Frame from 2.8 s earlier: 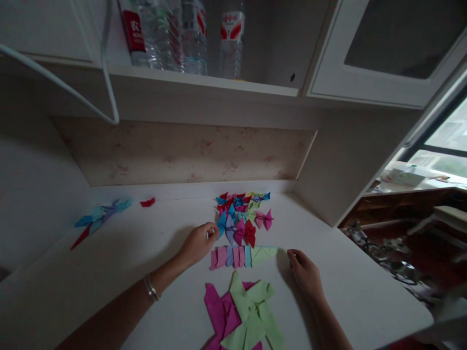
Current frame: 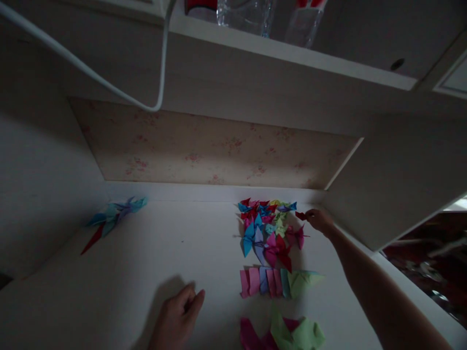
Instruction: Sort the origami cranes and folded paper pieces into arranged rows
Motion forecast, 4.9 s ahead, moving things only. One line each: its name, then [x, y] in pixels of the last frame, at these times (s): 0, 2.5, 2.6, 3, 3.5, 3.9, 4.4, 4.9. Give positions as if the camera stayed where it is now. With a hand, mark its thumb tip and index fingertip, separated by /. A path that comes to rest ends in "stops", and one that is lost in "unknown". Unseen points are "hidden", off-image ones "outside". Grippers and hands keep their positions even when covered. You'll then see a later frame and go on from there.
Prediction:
small red paper crane: [301, 216] [290, 216] stops
light blue paper crane: [109, 218] [107, 221] [117, 220] [207, 263] [223, 290] [222, 309] [221, 284] [224, 289]
right hand: [307, 216]/[304, 218] [107, 224]/[101, 228] [119, 225]/[115, 227] [213, 270]/[216, 252] [239, 298]/[241, 298] [234, 316]/[238, 312] [236, 293]/[229, 290] [235, 289]/[229, 293]

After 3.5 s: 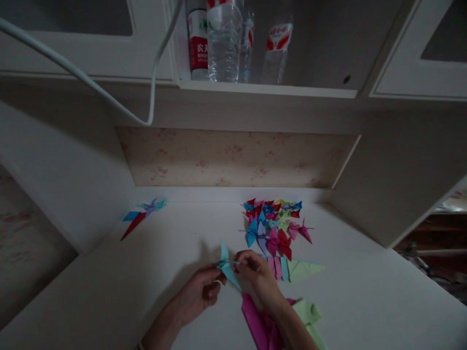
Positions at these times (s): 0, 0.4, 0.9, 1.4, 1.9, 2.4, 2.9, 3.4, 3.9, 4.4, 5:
light blue paper crane: [227, 265] [226, 279] [225, 262] [229, 267] [222, 261] [293, 241] [299, 244] [297, 245] stops
left hand: [221, 271]/[225, 271] [222, 276]/[224, 276] [224, 272]/[221, 268] [222, 267]/[223, 268] [222, 263]/[220, 265] [292, 238]/[292, 240] [301, 239]/[299, 240] [297, 240]/[294, 240] [294, 235]/[292, 233] [213, 252]/[205, 265] [195, 264]/[185, 274]
right hand: [236, 264]/[239, 265] [232, 275]/[236, 274] [235, 262]/[231, 262] [235, 259]/[230, 264] [237, 259]/[233, 261] [240, 266]/[237, 270] unknown

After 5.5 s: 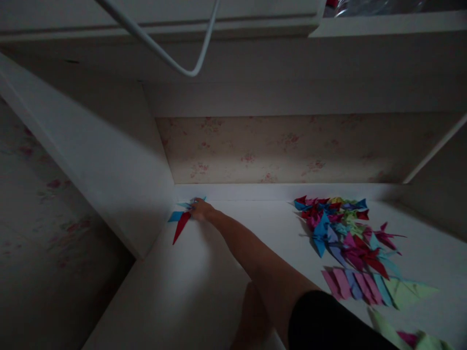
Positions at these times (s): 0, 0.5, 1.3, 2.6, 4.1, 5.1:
lavender paper crane: [193, 205] [199, 205] [307, 278] [318, 289] [424, 261] [419, 266]
right hand: [185, 209]/[186, 204] [198, 209]/[194, 207] [335, 289]/[320, 277] [343, 292]/[328, 284] [437, 264]/[424, 260] unknown

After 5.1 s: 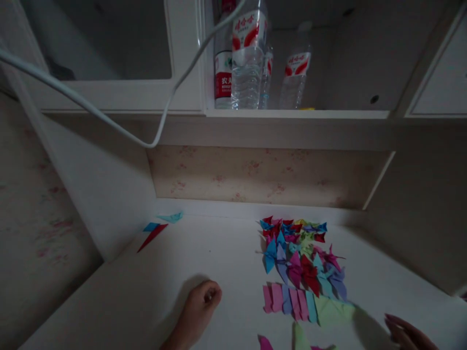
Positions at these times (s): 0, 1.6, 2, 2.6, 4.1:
red folded paper triangle: [153, 235] [181, 273] [188, 276] [199, 280] outside
left hand: [221, 292]/[221, 298] [178, 263]/[179, 255] [187, 264]/[184, 248] [195, 275]/[186, 282] [294, 333]/[297, 331]

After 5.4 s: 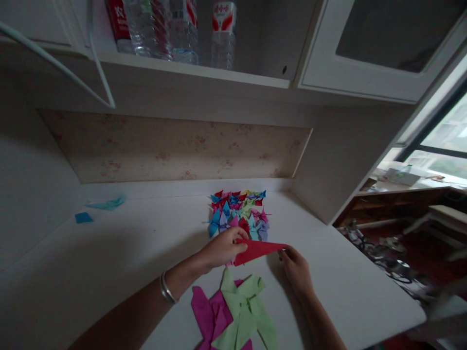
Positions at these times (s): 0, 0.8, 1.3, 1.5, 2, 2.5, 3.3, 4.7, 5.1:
small light blue paper crane: [117, 202] [117, 202] [117, 202] [117, 202] [117, 202] [117, 202] [117, 202] [155, 248] [158, 264]
left hand: [246, 247]/[249, 242] [255, 247]/[259, 248] [255, 246]/[256, 246] [255, 245]/[256, 246] [253, 239]/[255, 243] [152, 258]/[154, 257] [138, 265]/[145, 269] [138, 258]/[143, 252] [147, 269]/[150, 263]
right hand: [280, 249]/[276, 248] [286, 245]/[284, 245] [285, 246]/[282, 245] [284, 247]/[282, 245] [281, 248]/[279, 247] [283, 249]/[282, 247] [118, 223]/[118, 221] [155, 269]/[143, 262] [153, 295]/[142, 284]

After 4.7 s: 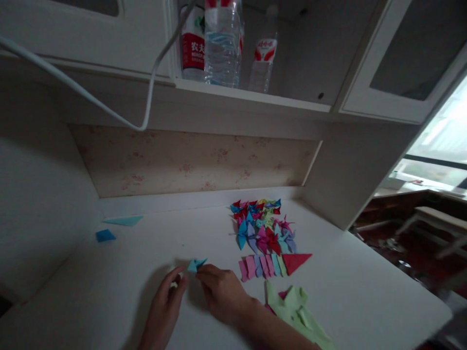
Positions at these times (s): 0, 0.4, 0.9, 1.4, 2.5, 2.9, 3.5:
small light blue paper crane: [196, 264] [200, 281] stops
left hand: [187, 276]/[183, 269] [199, 288]/[194, 281] [197, 286]/[191, 284] [197, 288]/[193, 285] [197, 286]/[194, 285] stops
right hand: [206, 287]/[192, 281] [208, 316]/[196, 305] [213, 301]/[201, 292] [219, 281]/[211, 275] [218, 281]/[213, 285] stops

